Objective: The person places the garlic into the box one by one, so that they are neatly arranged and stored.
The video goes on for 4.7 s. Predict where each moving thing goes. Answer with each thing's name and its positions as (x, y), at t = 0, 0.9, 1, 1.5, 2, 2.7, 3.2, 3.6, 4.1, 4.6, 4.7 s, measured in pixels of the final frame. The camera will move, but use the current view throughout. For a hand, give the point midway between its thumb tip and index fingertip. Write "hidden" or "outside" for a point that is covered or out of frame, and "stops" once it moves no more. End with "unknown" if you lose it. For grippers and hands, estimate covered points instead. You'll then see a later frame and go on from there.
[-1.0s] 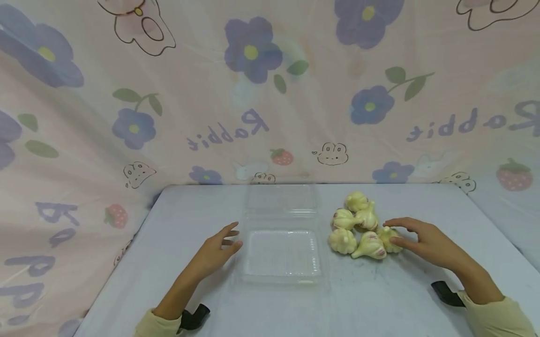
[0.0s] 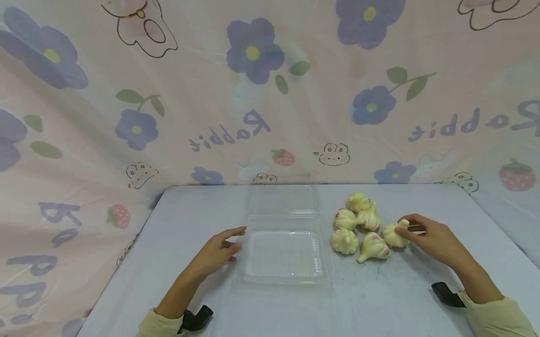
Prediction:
garlic bulb: (395, 235) (397, 227) (397, 226) (395, 221) (383, 223) (364, 221) (352, 220) (339, 220) (327, 220) (310, 224) (307, 225)
right hand: (402, 228) (404, 226) (404, 224) (402, 221) (392, 223) (373, 219) (360, 219) (346, 217) (332, 219) (316, 223) (312, 224)

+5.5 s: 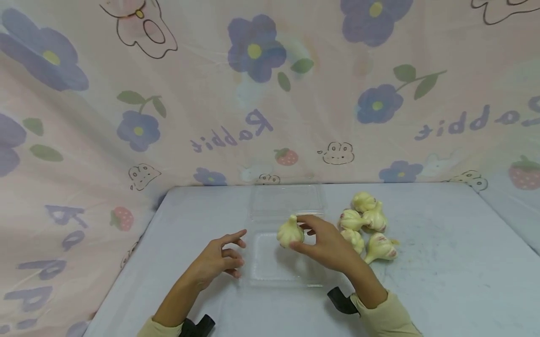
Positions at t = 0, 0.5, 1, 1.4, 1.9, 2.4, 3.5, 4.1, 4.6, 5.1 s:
garlic bulb: (290, 234) (276, 236) (267, 238) stops
right hand: (293, 232) (278, 236) (269, 238) (267, 238) (268, 239) (267, 240) (316, 234) (372, 243) (380, 249) (384, 247)

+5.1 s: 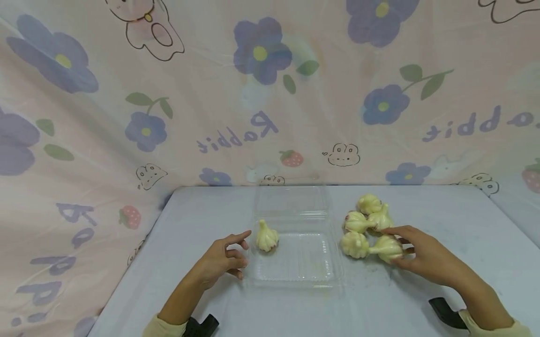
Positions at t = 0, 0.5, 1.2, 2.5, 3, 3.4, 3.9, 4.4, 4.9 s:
garlic bulb: (387, 248) (391, 249) (395, 248) (393, 229) (383, 227) (374, 226) (364, 226) (356, 227) (347, 228)
right hand: (390, 250) (394, 250) (397, 249) (399, 229) (390, 226) (380, 226) (369, 225) (362, 226) (352, 226)

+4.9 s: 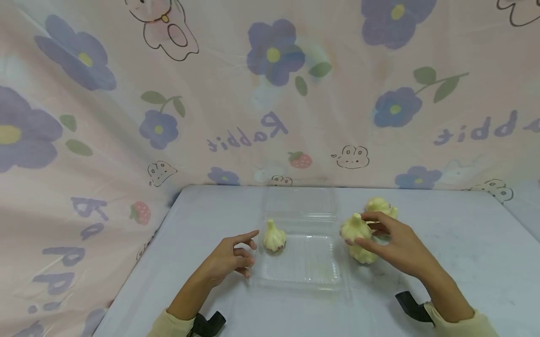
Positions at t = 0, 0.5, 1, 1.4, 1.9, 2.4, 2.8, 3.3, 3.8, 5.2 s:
garlic bulb: (355, 230) (338, 232) (317, 237) (309, 239) (302, 239) (298, 239) stops
right hand: (361, 228) (343, 230) (320, 236) (311, 238) (305, 237) (302, 238) (301, 240) (302, 240) (302, 241) (307, 234)

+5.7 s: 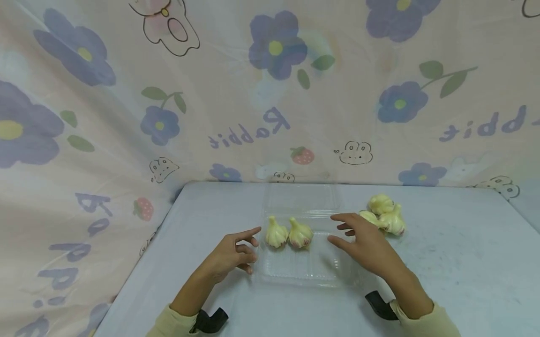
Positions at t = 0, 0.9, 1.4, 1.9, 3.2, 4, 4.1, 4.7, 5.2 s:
garlic bulb: (368, 246) (368, 246) (367, 246) (366, 246) (380, 225) (382, 217) (382, 217) (373, 220) (357, 220)
right hand: (333, 229) (372, 238) (370, 248) (368, 248) (389, 223) (393, 219) (393, 219) (384, 221) (364, 219)

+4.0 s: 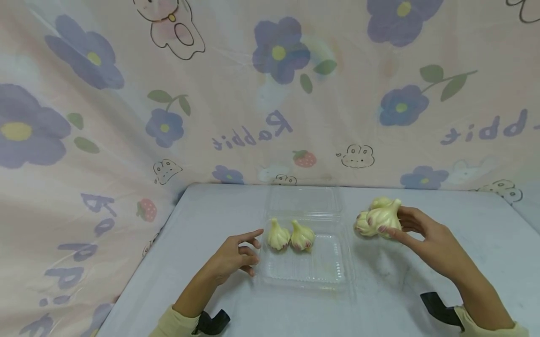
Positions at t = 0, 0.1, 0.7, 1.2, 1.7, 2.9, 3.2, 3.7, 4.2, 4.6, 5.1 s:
garlic bulb: (384, 219) (384, 219) (374, 222) (359, 221) (347, 222) (335, 230) (333, 231) (331, 233) (328, 235) stops
right hand: (395, 221) (395, 221) (385, 223) (366, 221) (354, 220) (338, 230) (336, 231) (335, 234) (331, 237) stops

